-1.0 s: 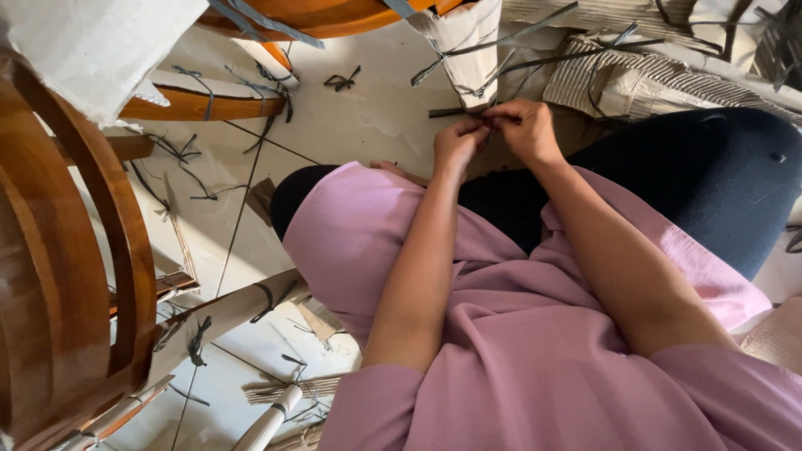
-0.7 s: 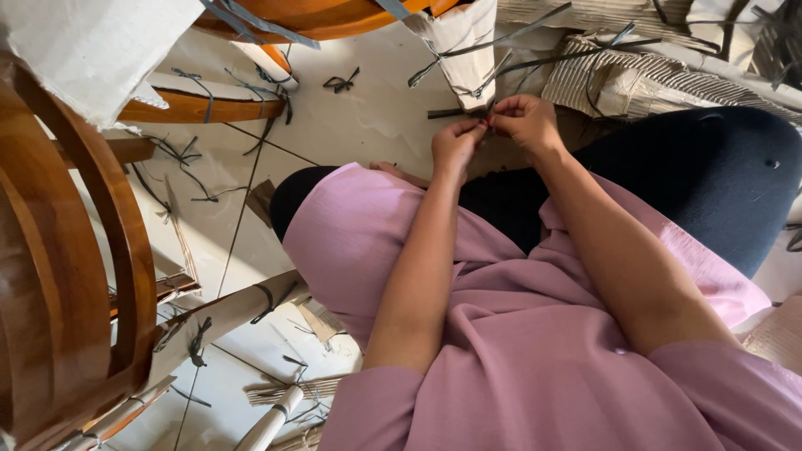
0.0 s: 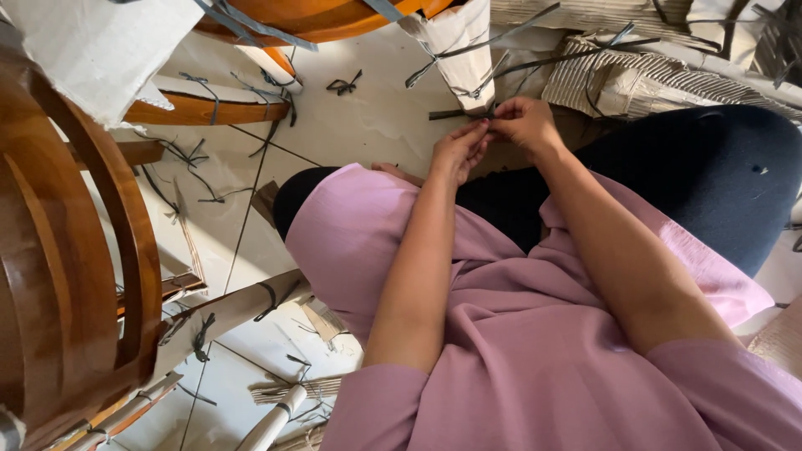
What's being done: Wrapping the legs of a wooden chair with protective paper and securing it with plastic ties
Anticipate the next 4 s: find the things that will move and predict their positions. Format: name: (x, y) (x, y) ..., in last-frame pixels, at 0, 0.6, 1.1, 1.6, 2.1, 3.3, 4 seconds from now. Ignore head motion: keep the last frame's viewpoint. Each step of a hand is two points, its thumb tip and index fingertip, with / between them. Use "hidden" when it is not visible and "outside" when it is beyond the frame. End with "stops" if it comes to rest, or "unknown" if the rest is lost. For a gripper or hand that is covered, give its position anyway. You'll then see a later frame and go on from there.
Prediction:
dark plastic tie strip: (487, 115) (487, 113) (484, 110) (468, 116) (471, 110) (482, 36) (430, 8)
left hand: (489, 122)/(483, 122) (479, 119)/(475, 121) (451, 112)/(442, 109) (461, 135)/(443, 101) (475, 143)/(456, 99) (483, 89)/(475, 35) (430, 77)/(413, 24)
right hand: (486, 125)/(496, 113) (505, 108)/(503, 111) (509, 89)/(512, 80) (473, 108)/(484, 84) (477, 98)/(482, 85) (486, 34)/outside (436, 7)/outside

